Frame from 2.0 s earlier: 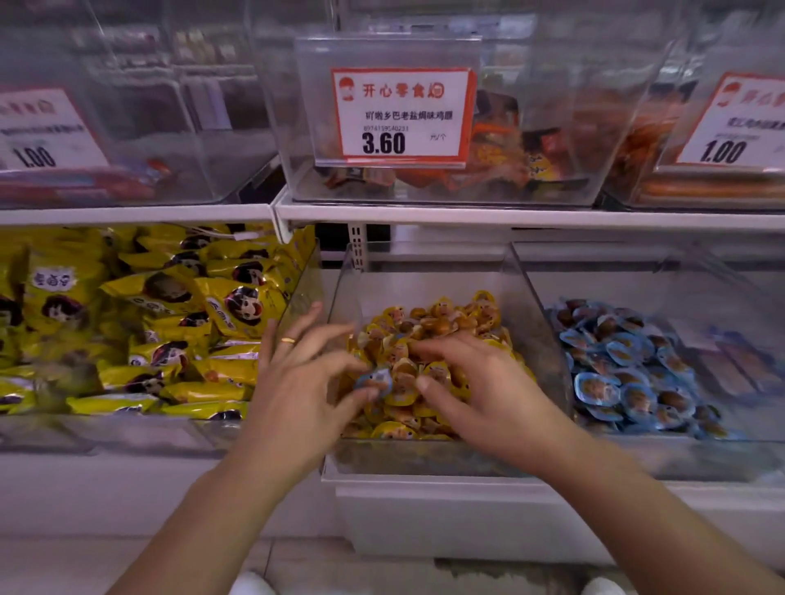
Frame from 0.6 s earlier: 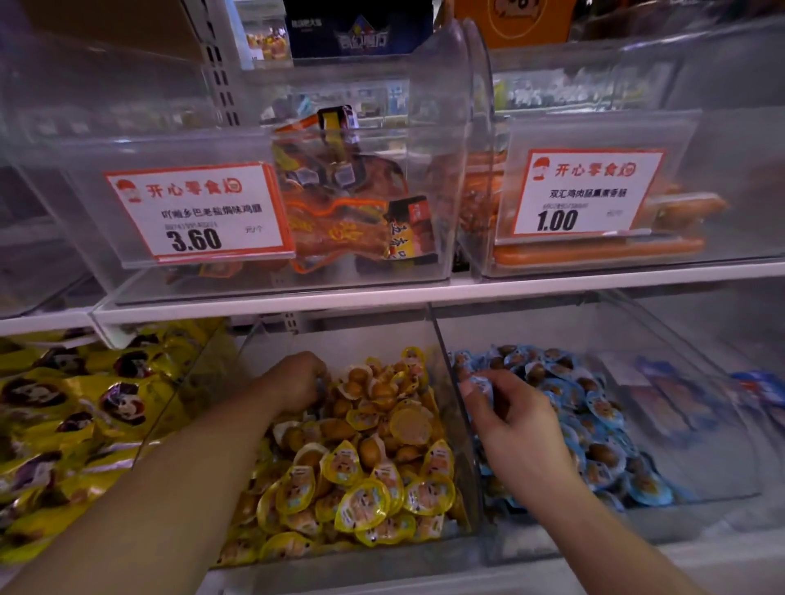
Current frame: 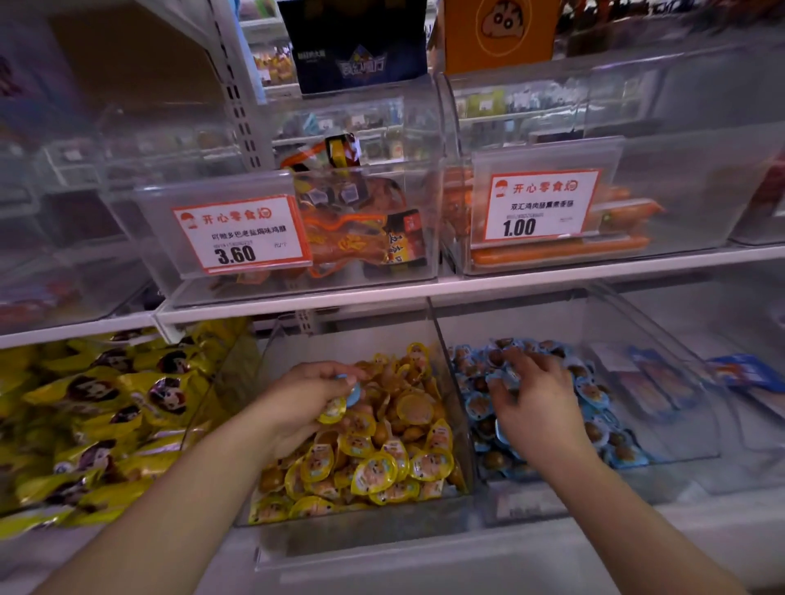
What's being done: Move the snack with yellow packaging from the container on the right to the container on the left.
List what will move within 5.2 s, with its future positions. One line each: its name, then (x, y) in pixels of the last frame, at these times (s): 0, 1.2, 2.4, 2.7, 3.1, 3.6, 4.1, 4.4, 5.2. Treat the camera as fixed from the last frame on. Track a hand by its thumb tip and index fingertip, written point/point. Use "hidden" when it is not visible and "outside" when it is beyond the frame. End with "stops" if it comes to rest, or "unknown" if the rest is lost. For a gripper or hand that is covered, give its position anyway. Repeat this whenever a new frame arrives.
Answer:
left hand: (355, 383)/(366, 381) (333, 403)/(338, 381) (261, 416)/(292, 408) (205, 455)/(207, 447) (228, 458)/(219, 433) (225, 444)/(223, 422) (204, 452)/(212, 435) (181, 434)/(197, 427) (184, 442)/(195, 427)
right hand: (496, 382)/(503, 358) (416, 407)/(409, 402) (531, 378)/(528, 381) (420, 397)/(402, 386) (283, 461)/(283, 418) (310, 402)/(311, 386) (350, 419)/(357, 406) (279, 394)/(276, 375) (327, 429)/(326, 423)

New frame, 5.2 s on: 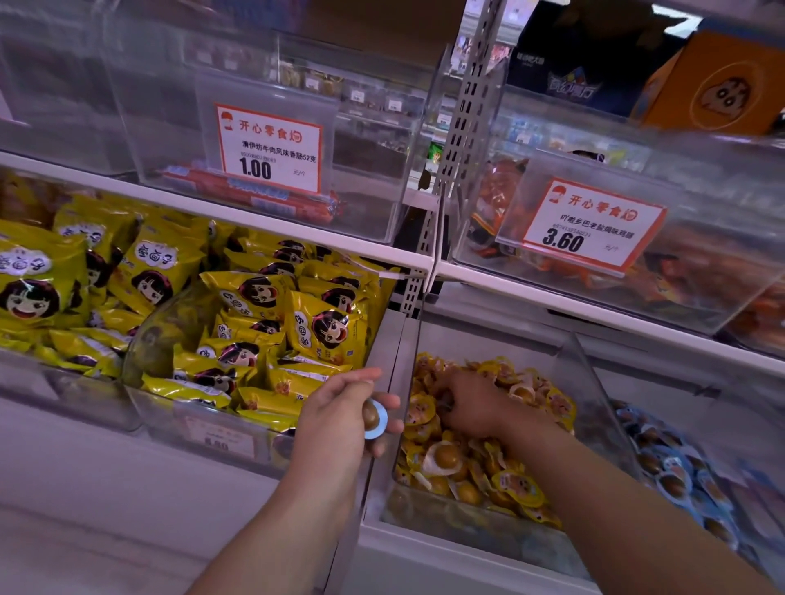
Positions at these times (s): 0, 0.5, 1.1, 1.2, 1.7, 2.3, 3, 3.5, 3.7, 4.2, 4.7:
small stack of blue egg snack cups: (373, 418) (399, 398) (364, 412) (361, 409) (366, 412) (530, 442) hidden hidden hidden hidden hidden
left hand: (368, 382)/(386, 372) (427, 368)/(440, 384) (360, 374)/(381, 377) (357, 370)/(377, 375) (361, 367)/(382, 380) (573, 434)/(563, 390) (480, 391)/(503, 376) (406, 404)/(410, 368) (411, 404)/(412, 366) (413, 402)/(415, 368) (412, 403)/(419, 372)
right hand: (440, 417)/(435, 410) (406, 435)/(402, 362) (451, 401)/(446, 395) (455, 396)/(449, 391) (424, 409)/(424, 400) (545, 426)/(502, 414) (689, 431)/(677, 433) (405, 460)/(398, 452) (431, 436)/(429, 409) (407, 431)/(407, 429) (411, 438)/(405, 398)

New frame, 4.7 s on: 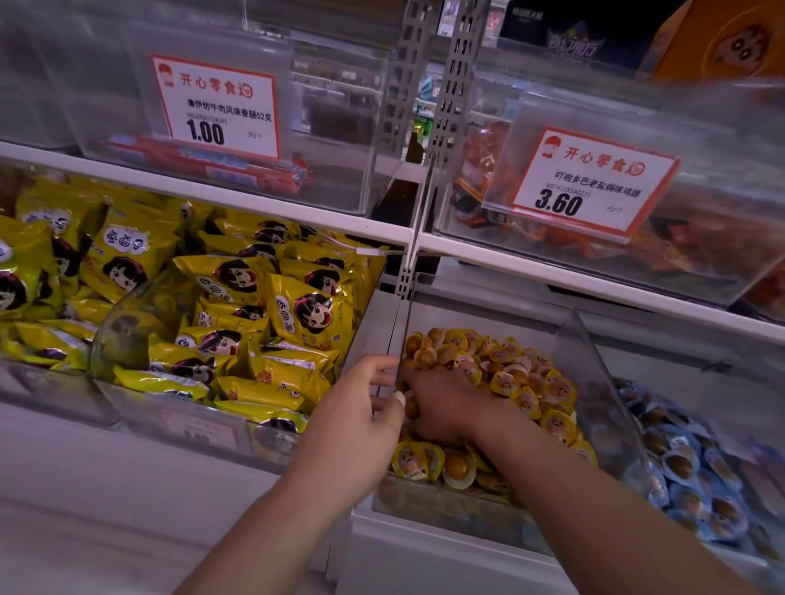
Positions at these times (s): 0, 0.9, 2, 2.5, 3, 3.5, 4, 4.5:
blue egg snack cup: hidden (522, 376) (540, 389) hidden hidden hidden hidden hidden
left hand: (400, 389)/(405, 355) (526, 416)/(498, 358) (532, 439)/(529, 377) (614, 517)/(600, 467) (499, 413)/(505, 375) (503, 486)/(499, 454) (574, 520)/(568, 494) (579, 522)/(583, 496)
right hand: (404, 423)/(398, 383) (499, 390)/(496, 388) (526, 391)/(515, 343) (664, 427)/(651, 409) (651, 415)/(631, 404) (635, 419)/(617, 408) (637, 419)/(615, 413) (639, 420)/(615, 416)

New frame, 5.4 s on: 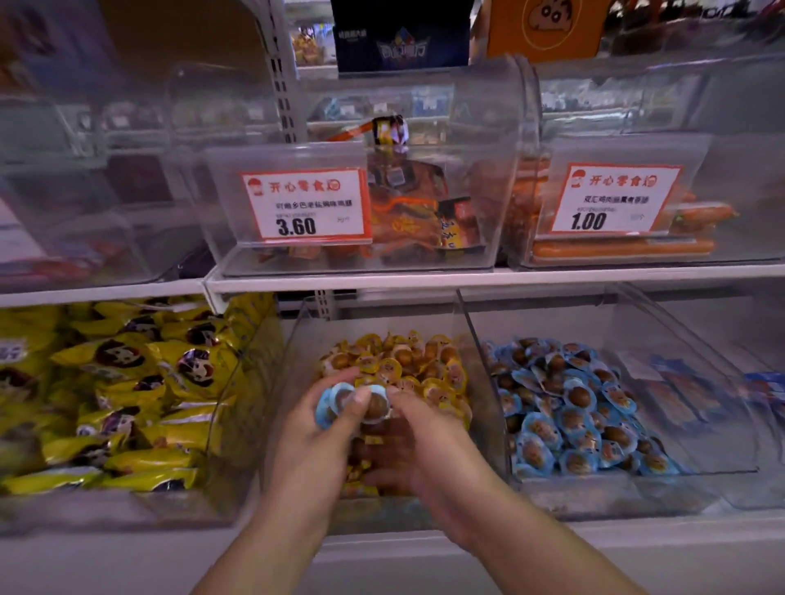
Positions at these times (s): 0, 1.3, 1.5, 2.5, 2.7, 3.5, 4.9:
bunch of blue egg snack cups: hidden hidden hidden hidden hidden (458, 427) (470, 376)
left hand: (373, 396)/(362, 372) (436, 437)/(449, 417) (487, 478)/(481, 446) (475, 462)/(472, 384) (477, 465)/(469, 403) (459, 439)/(463, 423) (476, 436)/(446, 339)
right hand: (381, 390)/(355, 399) (555, 402)/(553, 392) (526, 389)/(514, 372) (495, 388)/(481, 382) (493, 387)/(482, 387) (492, 388)/(484, 391) (446, 369)/(443, 357)

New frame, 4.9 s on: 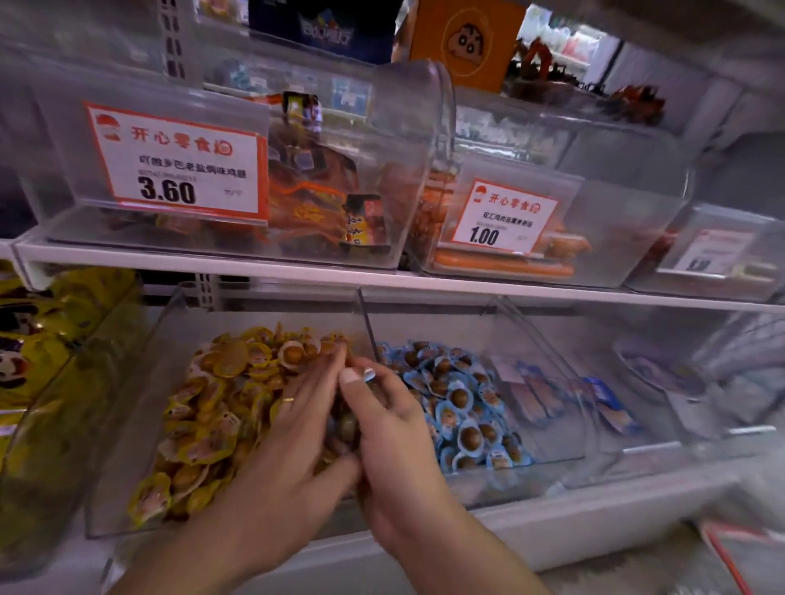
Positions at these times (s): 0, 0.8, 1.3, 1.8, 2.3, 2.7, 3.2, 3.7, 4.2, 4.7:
bunch of blue egg snack cups: hidden hidden hidden hidden hidden hidden (322, 413) (284, 393) (325, 384) (440, 392)
left hand: (364, 441)/(342, 339) (354, 454)/(361, 425) (301, 439)/(309, 428) (364, 434)/(337, 420) (343, 463)/(338, 430) (361, 473)/(363, 436) (324, 394)/(338, 379) (284, 396)/(296, 357) (220, 417)/(269, 366) (333, 468)/(343, 448)
right hand: (339, 371)/(337, 358) (382, 384)/(381, 366) (384, 381)/(382, 375) (386, 382)/(376, 378) (386, 382)/(375, 381) (385, 383)/(375, 379) (384, 379)/(378, 375) (296, 363)/(269, 370) (315, 386)/(309, 374) (436, 390)/(435, 400)

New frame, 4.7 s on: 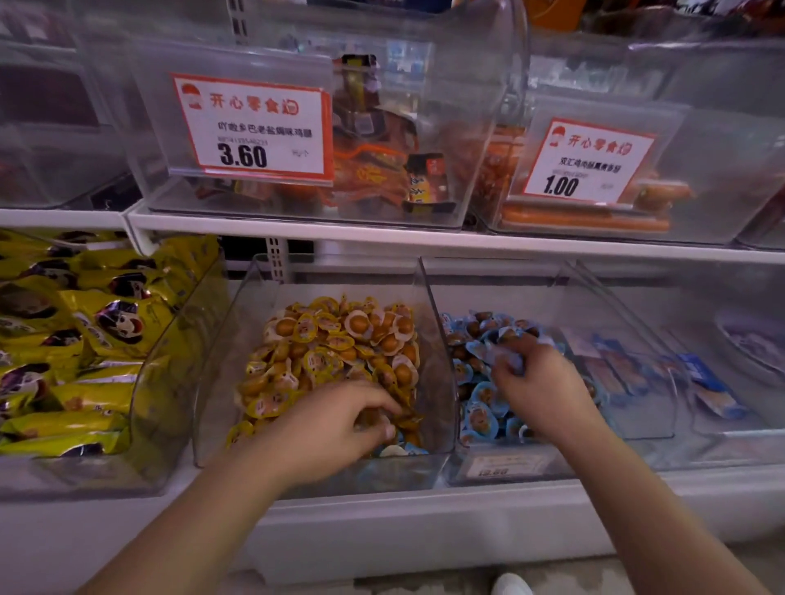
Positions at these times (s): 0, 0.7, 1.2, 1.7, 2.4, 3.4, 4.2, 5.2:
left hand: (398, 427)/(407, 410) (344, 366)/(334, 368) (399, 448)/(387, 426) (397, 460)/(410, 422) (390, 434)/(399, 431) (396, 311)/(393, 287) (400, 425)/(405, 424) (405, 452)/(411, 447)
right hand: (501, 358)/(500, 369) (460, 361)/(447, 358) (462, 360)/(445, 359) (461, 361)/(444, 363) (461, 361)/(443, 363) (444, 322)/(433, 311) (539, 364)/(544, 385) (464, 361)/(449, 375)

